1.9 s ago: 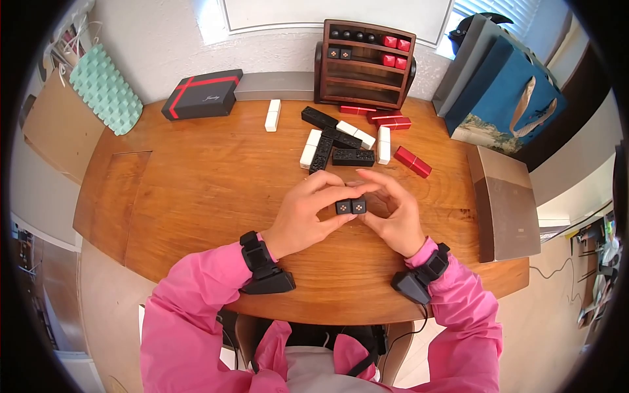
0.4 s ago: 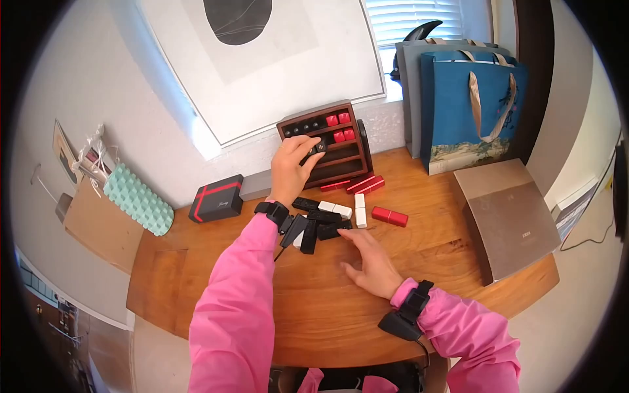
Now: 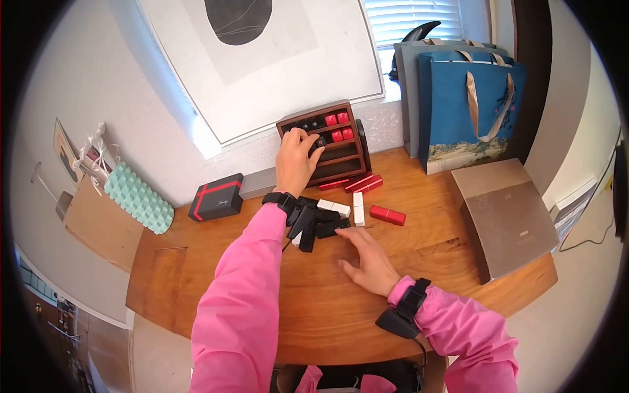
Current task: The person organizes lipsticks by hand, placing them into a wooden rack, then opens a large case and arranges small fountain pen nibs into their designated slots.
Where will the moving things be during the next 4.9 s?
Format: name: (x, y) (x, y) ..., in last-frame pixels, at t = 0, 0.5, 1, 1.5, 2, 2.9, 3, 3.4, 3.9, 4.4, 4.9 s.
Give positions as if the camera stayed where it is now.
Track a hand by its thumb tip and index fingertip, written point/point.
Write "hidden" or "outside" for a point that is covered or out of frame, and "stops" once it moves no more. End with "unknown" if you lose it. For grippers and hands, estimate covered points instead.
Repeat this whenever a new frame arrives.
white square lipstick: (297, 238) (297, 238) (297, 238) (297, 238) (297, 238) (291, 230) (291, 230) (291, 228) (285, 232) (284, 236) (282, 230)
white square lipstick: (333, 208) (333, 208) (333, 208) (333, 208) (333, 208) (333, 208) (333, 208) (325, 204) (322, 222) (342, 224) (350, 212)
white square lipstick: (359, 208) (359, 208) (359, 208) (359, 208) (359, 208) (359, 208) (355, 209) (342, 205) (335, 225) (359, 250) (355, 253)
black textured lipstick: (326, 214) (326, 214) (326, 214) (326, 214) (326, 214) (326, 214) (326, 214) (326, 214) (311, 223) (309, 225) (302, 219)
black textured lipstick: (332, 227) (332, 227) (332, 227) (332, 227) (332, 227) (332, 227) (332, 227) (331, 232) (320, 245) (330, 249) (328, 241)
red square lipstick: (387, 215) (387, 215) (387, 215) (387, 215) (387, 215) (366, 216) (360, 217) (355, 218) (348, 219) (348, 219) (353, 216)
left hand: (320, 150)/(316, 136) (327, 164)/(327, 138) (308, 179)/(309, 144) (301, 186)/(297, 144) (301, 191)/(302, 152) (300, 243)/(290, 216) (300, 243)/(290, 216) (295, 236)/(292, 217) (288, 235)/(288, 214) (286, 241)/(289, 221) (323, 249)/(321, 224)
right hand: (344, 261)/(340, 231) (343, 262)/(340, 234) (343, 263)/(339, 236) (343, 263)/(339, 237) (345, 261)/(339, 239) (359, 235)/(360, 202) (352, 236)/(353, 201) (346, 230)/(328, 206) (334, 254)/(317, 232) (338, 260)/(338, 238) (331, 253)/(332, 224)

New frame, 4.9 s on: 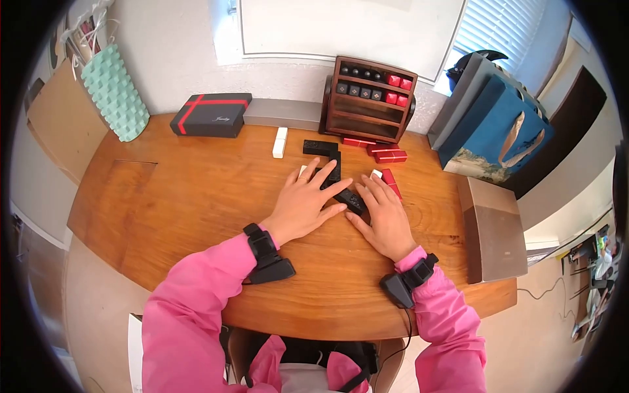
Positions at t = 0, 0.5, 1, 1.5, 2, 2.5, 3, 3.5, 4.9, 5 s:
white square lipstick: (280, 142) (280, 142) (280, 142) (280, 142) (280, 142) (280, 142) (286, 155) (334, 216) (324, 198) (323, 199)
white square lipstick: (302, 172) (317, 176) (333, 180) (330, 181) (314, 208) (335, 216) (341, 229) (347, 215) (361, 195) (362, 196)
white square lipstick: (376, 177) (374, 187) (361, 208) (366, 214) (353, 224) (365, 206) (366, 203) (358, 221) (385, 189) (386, 186)
white square lipstick: (369, 221) (363, 223) (368, 228) (369, 229) (357, 248) (359, 238) (361, 239) (367, 230) hidden hidden
black textured lipstick: (334, 167) (342, 153) stops
black textured lipstick: (322, 180) (330, 185) (338, 190) (341, 191) (351, 167) stops
black textured lipstick: (349, 200) (357, 183) (374, 170) stops
red square lipstick: (391, 183) (404, 190) stops
left hand: (343, 207)/(347, 180) (346, 182)/(351, 160) (332, 167)/(334, 146) (326, 182)/(333, 170) (315, 209)/(312, 203) (338, 219)/(340, 205) (291, 164)/(290, 154) (329, 205)/(330, 201) (317, 209)/(327, 172) (315, 208)/(327, 171)
right hand: (350, 214)/(360, 184) (351, 222)/(360, 206) (351, 218)/(360, 184) (355, 221)/(365, 198) (335, 254)/(336, 228) (336, 241)/(345, 199) (332, 253)/(337, 215) (341, 240)/(353, 192) (366, 219)/(362, 205) (364, 220)/(362, 204)

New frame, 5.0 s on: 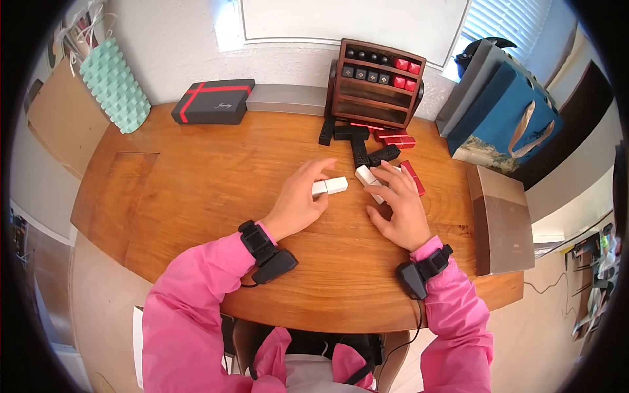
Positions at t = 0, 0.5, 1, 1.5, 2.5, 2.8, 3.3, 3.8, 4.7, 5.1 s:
white square lipstick: (329, 186) (346, 212) (347, 213) (301, 160) (325, 183) (325, 182) (317, 194) (308, 198) (317, 214) (321, 217)
white lipstick cap: hidden hidden hidden (361, 215) (359, 209) (358, 209) (359, 211) (380, 214) (393, 206) (393, 207)
gold inner lipstick tube: hidden hidden hidden (346, 206) (352, 201) (351, 202) (351, 203) (343, 187) (365, 201) (365, 201)
white square lipstick: (395, 173) (386, 184) stops
left hand: (321, 195)/(333, 156) (349, 226)/(357, 193) (352, 217)/(351, 204) (307, 150)/(308, 161) (321, 166)/(339, 173) (319, 162)/(337, 178) (341, 189)/(339, 191) (328, 168)/(329, 175) (348, 198)/(343, 215) (346, 196)/(341, 215)
right hand: (372, 208)/(370, 191) (349, 232)/(352, 213) (343, 229)/(354, 215) (348, 221)/(355, 218) (350, 215)/(349, 201) (350, 216)/(349, 201) (350, 216)/(351, 201) (357, 220)/(360, 199) (370, 197)/(362, 201) unknown

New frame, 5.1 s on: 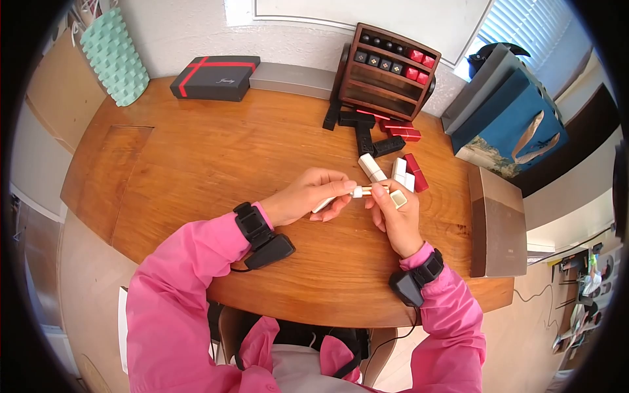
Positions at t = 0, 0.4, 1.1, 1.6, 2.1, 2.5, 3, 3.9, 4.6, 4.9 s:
white square lipstick: (322, 203) (322, 203) (326, 174) (339, 188) (324, 166) (331, 168) (349, 180) (348, 180) (348, 189) (346, 188)
white lipstick cap: (398, 199) (398, 200) (380, 211) (388, 210) (396, 204) stops
gold inner lipstick tube: (370, 191) (369, 191) (348, 208) (356, 206) (366, 193) (366, 193) (374, 186) (371, 184) (374, 191) (364, 188)
left hand: (351, 183)/(343, 203) (350, 183)/(341, 203) (329, 148)/(341, 151) (343, 164)/(347, 188) (322, 143)/(337, 165) (325, 144)/(340, 166) (341, 162)/(348, 175) (342, 164)/(347, 174) (355, 200)/(363, 177) (355, 203)/(356, 179)

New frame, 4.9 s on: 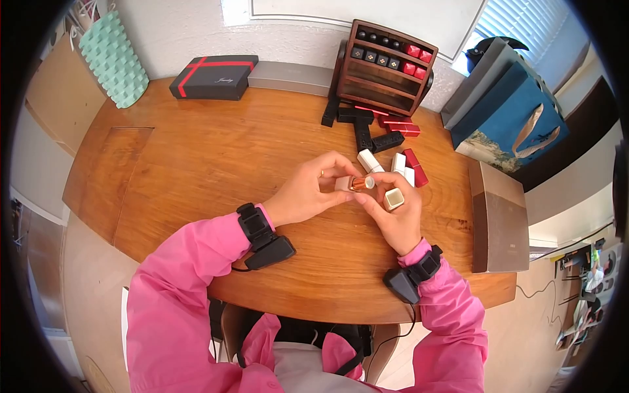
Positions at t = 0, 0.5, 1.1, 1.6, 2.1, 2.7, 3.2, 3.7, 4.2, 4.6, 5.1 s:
white square lipstick: (345, 184) (357, 187) (358, 194) (361, 199) (363, 205) (359, 205) stops
white lipstick cap: (394, 198) (388, 198) (380, 201) (380, 206) (384, 214) (378, 219) (378, 215) stops
gold inner lipstick tube: (363, 183) (362, 177) (355, 186) (357, 194) (371, 210) (366, 204) (359, 198) (352, 191) (354, 197) (353, 207) (360, 208)
left hand: (353, 198)/(354, 175) (355, 201)/(352, 180) (357, 200)/(355, 182) (359, 207)/(362, 186) (362, 219)/(369, 197) (361, 218)/(365, 201) (360, 210)/(364, 194) (363, 209)/(359, 191) (364, 214)/(361, 191) (360, 216)/(358, 195) (366, 223)/(367, 194)
right hand: (357, 199)/(368, 182) (347, 209)/(365, 172) (355, 204)/(363, 186) (359, 212)/(362, 193) (359, 215)/(359, 199) (346, 221)/(354, 210) (353, 213)/(354, 197) (355, 210)/(356, 192) (353, 211)/(357, 191) stops

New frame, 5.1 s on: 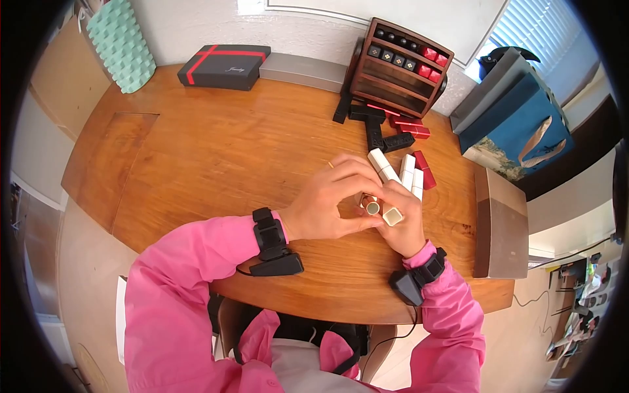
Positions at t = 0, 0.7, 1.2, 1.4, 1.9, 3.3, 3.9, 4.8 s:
white square lipstick: (367, 201) (362, 202) (360, 201) (360, 202) (361, 203) (367, 199) (366, 207) (386, 186)
white lipstick cap: (392, 216) (391, 216) (390, 217) (390, 217) (390, 217) (390, 211) (382, 208) (343, 158)
gold inner lipstick tube: (371, 207) (372, 207) (369, 207) (369, 208) (370, 208) (369, 189) (369, 182) (369, 170)
left hand: (377, 223)/(380, 194) (373, 215)/(368, 199) (372, 214)/(363, 200) (372, 215)/(362, 200) (371, 214)/(361, 200) (379, 219)/(382, 185) (374, 217)/(375, 204) (343, 155)/(350, 148)
right hand: (362, 212)/(363, 188) (362, 213)/(360, 184) (360, 214)/(360, 186) (360, 214)/(361, 186) (358, 213)/(360, 187) (358, 209)/(365, 197) (357, 210)/(368, 195) (373, 190)/(381, 174)

